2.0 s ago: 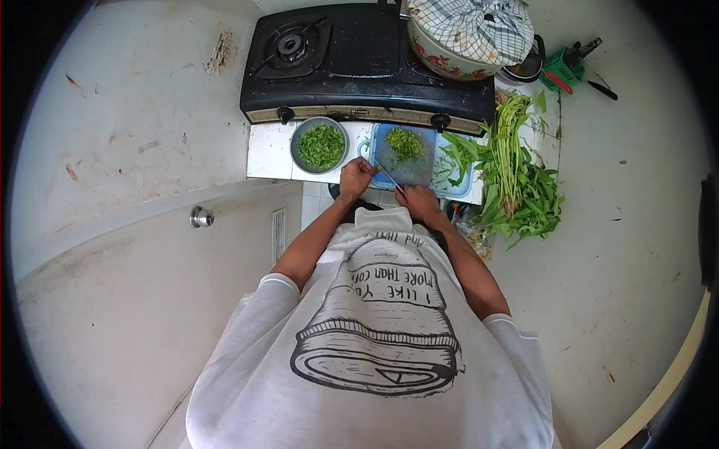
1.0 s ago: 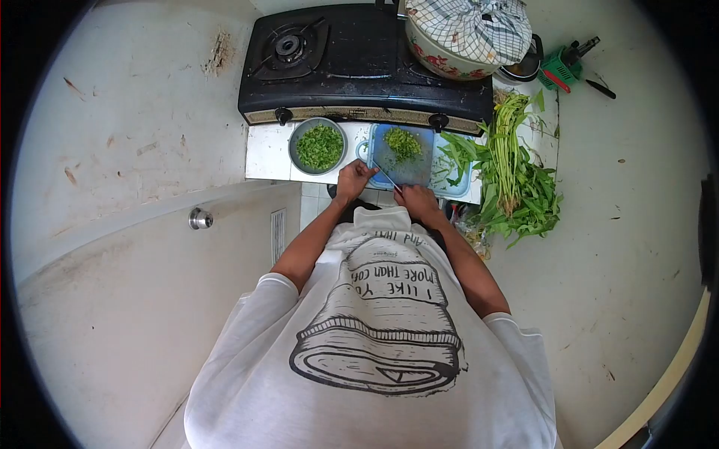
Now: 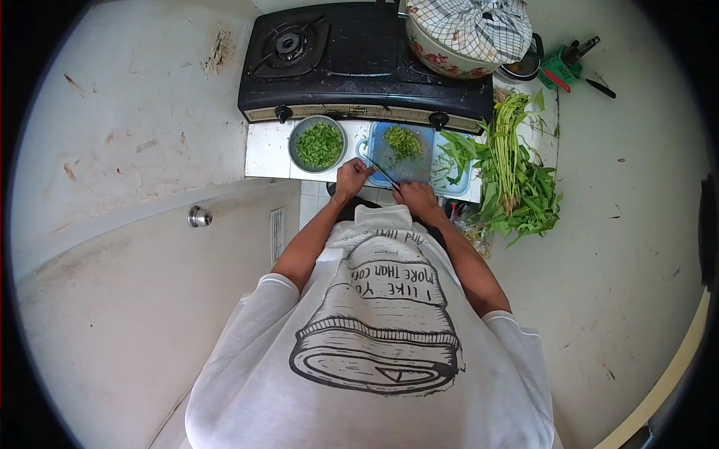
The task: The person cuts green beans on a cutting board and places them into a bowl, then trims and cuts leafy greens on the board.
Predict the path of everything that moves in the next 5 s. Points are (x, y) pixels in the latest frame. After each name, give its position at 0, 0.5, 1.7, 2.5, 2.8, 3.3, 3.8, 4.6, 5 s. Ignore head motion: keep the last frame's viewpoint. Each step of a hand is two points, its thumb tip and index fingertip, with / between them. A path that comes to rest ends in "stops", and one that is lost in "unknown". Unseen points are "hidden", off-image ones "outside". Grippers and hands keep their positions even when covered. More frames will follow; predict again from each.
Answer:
red-handled kitchen knife: (388, 176) (390, 179) (389, 179) (399, 173) (389, 179) (405, 169) (408, 171) (451, 207) (456, 225)
left hand: (376, 169)/(364, 174) (376, 169)/(363, 174) (374, 169)/(364, 175) (375, 172)/(364, 176) (361, 170)/(360, 174) (378, 168)/(381, 152) (389, 168)/(400, 153) (438, 160)/(446, 158) (450, 165)/(455, 162)
right hand: (395, 192)/(405, 192) (396, 193)/(406, 194) (395, 195)/(405, 194) (403, 185)/(414, 188) (396, 194)/(408, 193) (407, 182)/(419, 185) (411, 186)/(422, 187) (445, 223)/(446, 234) (448, 236)/(445, 248)

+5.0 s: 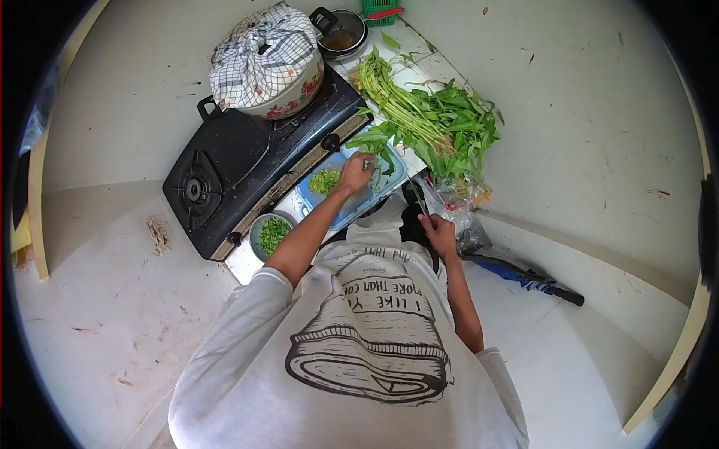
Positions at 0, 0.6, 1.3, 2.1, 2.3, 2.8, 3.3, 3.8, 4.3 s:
red-handled kitchen knife: (420, 202) (419, 202) (413, 194) (385, 117) (374, 107) (362, 116) (357, 127) (356, 131) (331, 153)
thin green vegetable stem: (368, 164) (358, 163) (360, 159) (366, 148) (363, 149) (356, 154) (358, 163) (356, 167) (341, 188)
left hand: (371, 165)/(373, 158) (362, 165)/(363, 160) (363, 160)/(362, 158) (366, 163)/(364, 158) (358, 163)/(356, 158) (351, 167)/(347, 154) (357, 177)/(356, 168) (355, 180)/(356, 177) (338, 189)/(342, 186)
right hand: (421, 217)/(430, 227) (420, 214)/(427, 225) (415, 208)/(423, 216) (373, 142)/(383, 140) (368, 141)/(379, 138) (365, 153)/(374, 144) (360, 160)/(369, 153) (360, 163)/(368, 158) (342, 180)/(347, 175)

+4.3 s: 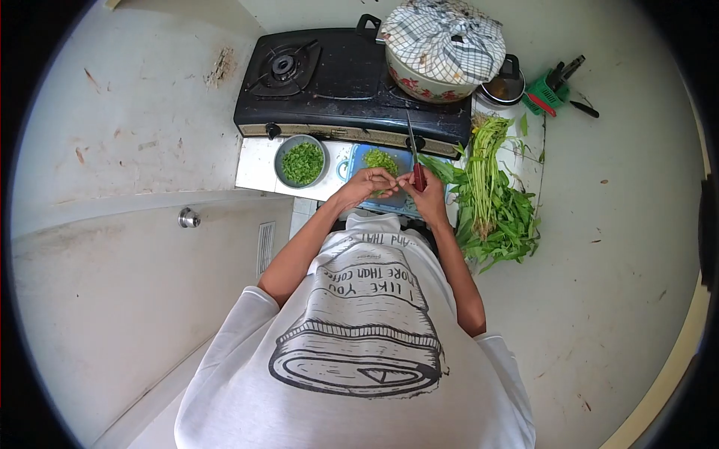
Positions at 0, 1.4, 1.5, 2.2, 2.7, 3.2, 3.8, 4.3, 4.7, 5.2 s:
red-handled kitchen knife: (416, 155) (372, 200) stops
thin green vegetable stem: (394, 184) (356, 177) stops
left hand: (392, 182)/(395, 183) (354, 185)/(355, 182) stops
right hand: (402, 180)/(408, 180) (375, 216)/(387, 219) stops

